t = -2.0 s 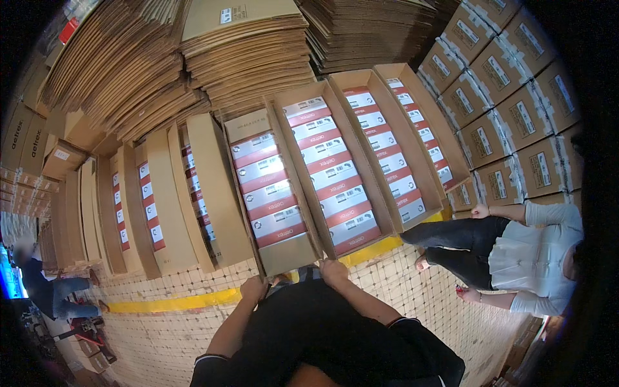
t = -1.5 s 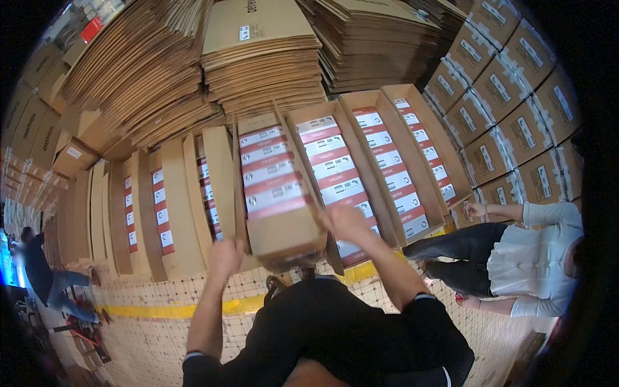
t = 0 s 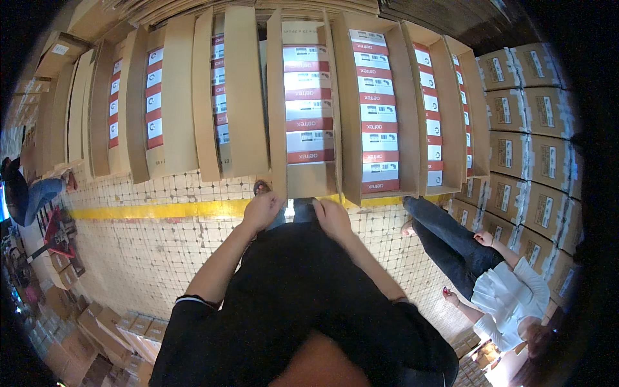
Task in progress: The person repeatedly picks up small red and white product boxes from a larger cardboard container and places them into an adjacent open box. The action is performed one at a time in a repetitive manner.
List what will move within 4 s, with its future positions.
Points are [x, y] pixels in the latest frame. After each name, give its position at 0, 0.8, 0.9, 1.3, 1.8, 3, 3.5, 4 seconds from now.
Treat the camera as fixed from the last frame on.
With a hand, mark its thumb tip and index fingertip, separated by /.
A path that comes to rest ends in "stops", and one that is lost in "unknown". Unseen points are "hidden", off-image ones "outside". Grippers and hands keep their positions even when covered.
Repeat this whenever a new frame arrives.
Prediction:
long cardboard carton of shoe boxes: [308, 111] [306, 118] [307, 118] [306, 111] [306, 103] [304, 96] [307, 106] [307, 106]
left hand: [284, 201]/[275, 206] [264, 210]/[259, 214] [268, 204]/[262, 207] [277, 198]/[271, 194] [282, 204]/[273, 190] [281, 198]/[276, 186] [218, 183]/[207, 174] [214, 174]/[213, 168]
right hand: [314, 205]/[317, 204] [318, 212]/[324, 200] [320, 209]/[325, 199] [329, 182]/[331, 177] [313, 67]/[302, 74] outside [273, 215]/[279, 218] [287, 279]/[287, 280]

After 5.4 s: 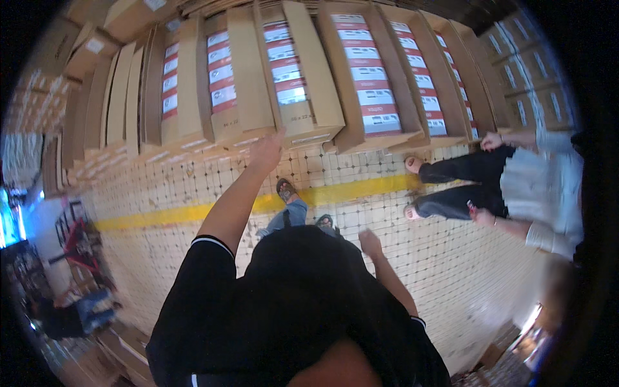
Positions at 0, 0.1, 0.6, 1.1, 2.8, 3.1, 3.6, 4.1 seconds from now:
long cardboard carton of shoe boxes: [292, 73] [292, 73] [292, 69] [295, 55] [298, 73] stops
left hand: [279, 150]/[283, 130] [280, 148]/[285, 129] [298, 134]/[290, 131] [276, 102]/[267, 112] [293, 140]/[284, 140] [286, 141]/[276, 131] [289, 151]/[288, 140] [289, 148]/[281, 139]
right hand: [356, 235]/[360, 235] [360, 205]/[363, 204] [316, 127]/[333, 117] [353, 84]/[361, 88] [313, 128]/[317, 115] [331, 140]/[333, 132] [335, 139]/[335, 134] [340, 116]/[336, 99]

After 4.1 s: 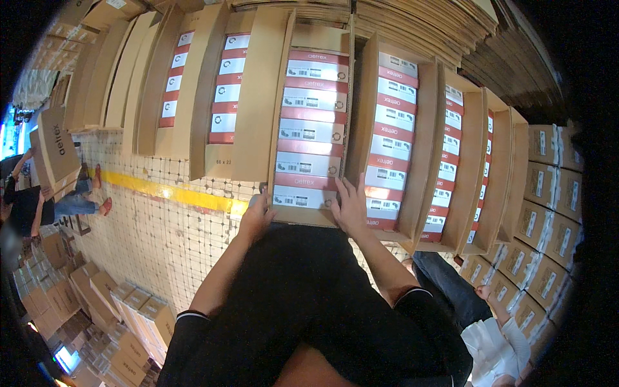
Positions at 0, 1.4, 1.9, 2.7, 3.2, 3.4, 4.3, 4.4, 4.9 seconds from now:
long cardboard carton of shoe boxes: [312, 124] [314, 107] [312, 110] [324, 115] stops
long cardboard carton of shoe boxes: [239, 92] [239, 92] [239, 92] [256, 90] [247, 90] [242, 87] [258, 106] [260, 107] [254, 118]
left hand: [273, 212]/[269, 198] [280, 130]/[275, 118] [283, 125]/[276, 117] [208, 171]/[204, 169] [182, 148]/[182, 149] [169, 121]/[169, 130] [200, 198]/[200, 197] [197, 198]/[198, 196] [188, 201]/[189, 199]
right hand: [335, 200]/[339, 179] [350, 13]/[334, 23] [324, 28]/[312, 43] [263, 178]/[269, 171] [268, 155]/[270, 149] [252, 126]/[255, 118] [229, 195]/[234, 183] [230, 183]/[237, 169] [225, 218]/[230, 209]

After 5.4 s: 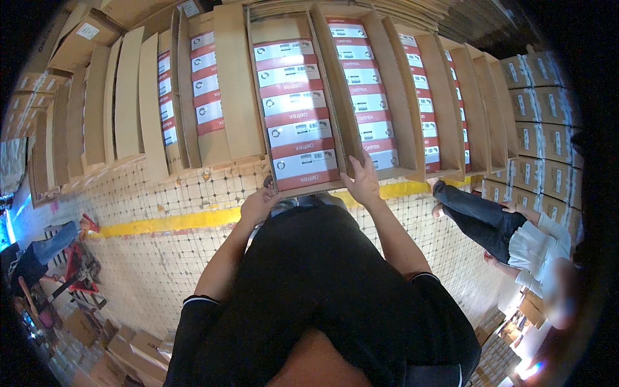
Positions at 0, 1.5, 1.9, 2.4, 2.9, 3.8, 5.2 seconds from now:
long cardboard carton of shoe boxes: [297, 106] [293, 118] [298, 126] [290, 84] [293, 92] stops
left hand: [280, 197]/[270, 198] [278, 207]/[263, 207] [282, 214]/[268, 214] [283, 213]/[266, 210] [280, 209]/[264, 201] [205, 163]/[199, 159] [159, 126]/[160, 133]
right hand: [346, 173]/[353, 157] [298, 196]/[297, 195] [292, 107]/[291, 111] outside unknown

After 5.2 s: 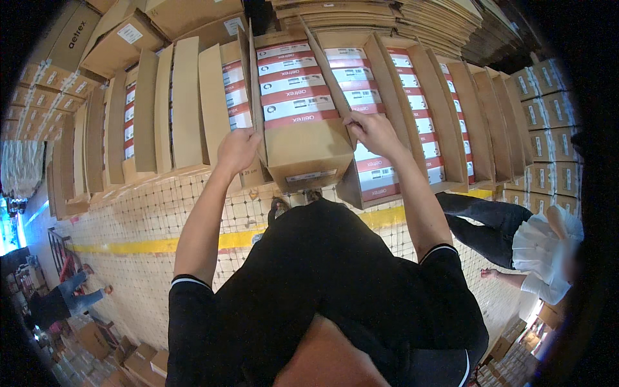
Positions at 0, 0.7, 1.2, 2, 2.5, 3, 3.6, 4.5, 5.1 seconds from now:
long cardboard carton of shoe boxes: [295, 99] [296, 103] [297, 105] [300, 115] [298, 122] [299, 125] [298, 112] stops
left hand: [258, 134]/[252, 142] [258, 137]/[255, 144] [274, 158]/[268, 162] [230, 268]/[230, 272] [254, 219]/[256, 221] [248, 256]/[245, 258] [248, 240]/[250, 241] [256, 260]/[259, 261] [250, 194]/[247, 198]
right hand: [352, 127]/[349, 122] [351, 125]/[347, 117] [348, 147]/[345, 137] [306, 179]/[313, 165] [332, 173]/[336, 166] [342, 163]/[346, 154] [306, 114]/[308, 107] outside [276, 199]/[276, 198]

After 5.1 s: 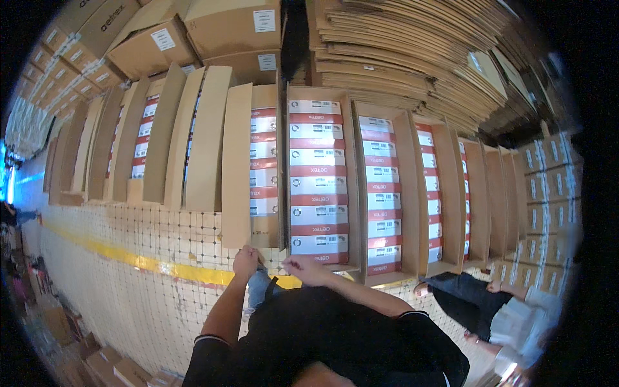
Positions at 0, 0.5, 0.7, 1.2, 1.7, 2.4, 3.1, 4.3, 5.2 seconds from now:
red and white Aetrex shoe box: [315, 109] [315, 109] [315, 109] [315, 109] [315, 109] [315, 107] [320, 109] [341, 52] [315, 97]
left hand: [256, 250]/[252, 252] [212, 277]/[209, 276] [194, 279]/[193, 282] [251, 276]/[249, 277] [249, 335]/[250, 336] [255, 311]/[257, 313] [262, 304]/[264, 306] [248, 294]/[250, 294] [225, 297]/[226, 300]
right hand: [285, 267]/[284, 264] [302, 265]/[306, 263] [307, 258]/[312, 257] [304, 238]/[308, 232] [302, 136]/[304, 127] [314, 129]/[310, 116] [310, 123]/[316, 120] outside/[367, 8] [370, 121]/[352, 133]

